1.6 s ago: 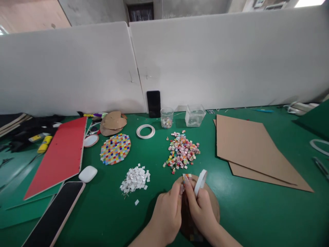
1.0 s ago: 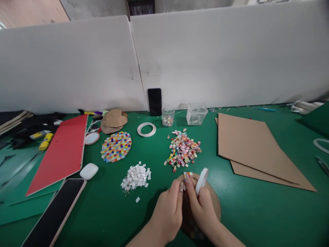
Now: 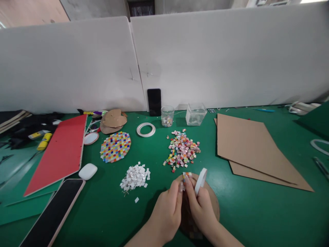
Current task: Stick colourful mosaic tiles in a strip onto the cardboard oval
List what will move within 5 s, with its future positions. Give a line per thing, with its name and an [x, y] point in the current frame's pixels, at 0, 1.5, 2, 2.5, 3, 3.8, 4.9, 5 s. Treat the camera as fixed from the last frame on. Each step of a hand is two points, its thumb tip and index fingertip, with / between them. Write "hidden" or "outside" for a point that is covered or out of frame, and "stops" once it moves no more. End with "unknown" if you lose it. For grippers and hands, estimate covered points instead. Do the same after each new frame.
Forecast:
white double-sided tape roll: [200, 181] [194, 179] [195, 179] [196, 180] [194, 179] [194, 184] [193, 179] [192, 179]
small mosaic tile: [184, 187] [181, 179] [179, 180] [179, 180] hidden hidden hidden hidden
left hand: [181, 188]/[187, 192] [179, 184]/[179, 195] [179, 182]/[177, 194] [177, 183]/[177, 194] [174, 185]/[178, 190] [173, 186]/[176, 194] [174, 185]/[180, 182] [174, 184]/[179, 183]
right hand: [185, 180]/[178, 187] [180, 181]/[173, 185] [182, 181]/[176, 189] [181, 182]/[176, 190] [180, 184]/[172, 184] [177, 190]/[171, 193] [178, 189]/[173, 181] [179, 187]/[173, 181]

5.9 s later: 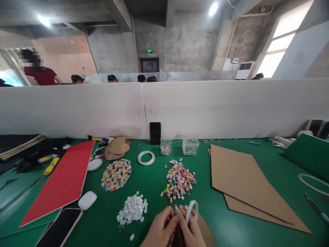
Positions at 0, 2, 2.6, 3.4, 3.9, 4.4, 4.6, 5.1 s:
white double-sided tape roll: [192, 213] hidden [198, 222] [206, 241] [206, 242] [206, 243] [206, 242] [204, 240]
left hand: [180, 215]/[174, 227] [169, 214]/[173, 212] [177, 230]/[179, 237] outside/[182, 241] outside outside outside/[182, 246] outside/[180, 240]

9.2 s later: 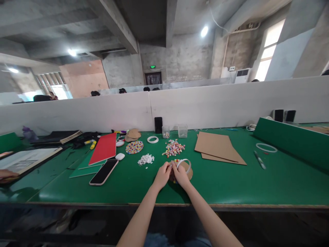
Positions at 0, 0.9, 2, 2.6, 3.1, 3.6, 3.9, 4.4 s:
white double-sided tape roll: [184, 167] [183, 167] [183, 167] [180, 163] [178, 154] stops
left hand: [173, 166]/[173, 167] [173, 167]/[173, 167] [172, 166]/[172, 167] [171, 163]/[170, 162] [167, 155]/[169, 157] [171, 151]/[172, 155] [171, 153]/[171, 158] [170, 155]/[172, 158]
right hand: [168, 165]/[168, 161] [169, 164]/[168, 161] [169, 165]/[169, 161] [166, 161]/[166, 158] [168, 153]/[166, 157] [173, 152]/[174, 157] [172, 154]/[174, 160] [172, 153]/[171, 159]

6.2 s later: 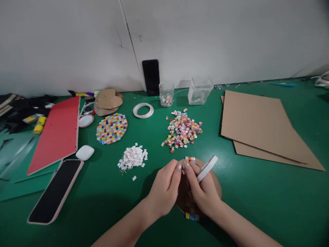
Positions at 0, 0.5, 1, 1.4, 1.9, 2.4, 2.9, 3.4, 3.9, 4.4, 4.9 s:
white double-sided tape roll: [207, 169] [215, 169] stops
small mosaic tile: [183, 170] [189, 171] [190, 172] [188, 171] [187, 172] stops
left hand: [180, 166]/[181, 179] [185, 175]/[189, 178] [186, 176]/[190, 177] [185, 175]/[190, 178] [186, 175]/[192, 178] [186, 174]/[193, 177] [185, 172]/[191, 180] [185, 177]/[191, 181] stops
right hand: [185, 166]/[182, 178] [191, 165]/[188, 177] [191, 165]/[188, 177] [189, 166]/[187, 177] [188, 168]/[187, 180] stops

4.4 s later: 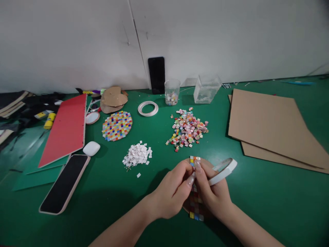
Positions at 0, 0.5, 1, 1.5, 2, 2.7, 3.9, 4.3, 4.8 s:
white double-sided tape roll: [222, 171] [221, 170] [221, 170] [220, 171] [220, 171] [218, 171] [216, 170] stops
small mosaic tile: [194, 173] [193, 173] [193, 173] [191, 173] [191, 171] [192, 173] [190, 168] [191, 163] [191, 168]
left hand: [191, 176]/[196, 180] [191, 175]/[195, 180] [190, 175]/[196, 178] [190, 173]/[194, 180] [187, 171]/[194, 180] [189, 173]/[191, 181] [190, 168]/[192, 180] [188, 165]/[189, 175] [188, 169]/[189, 178]

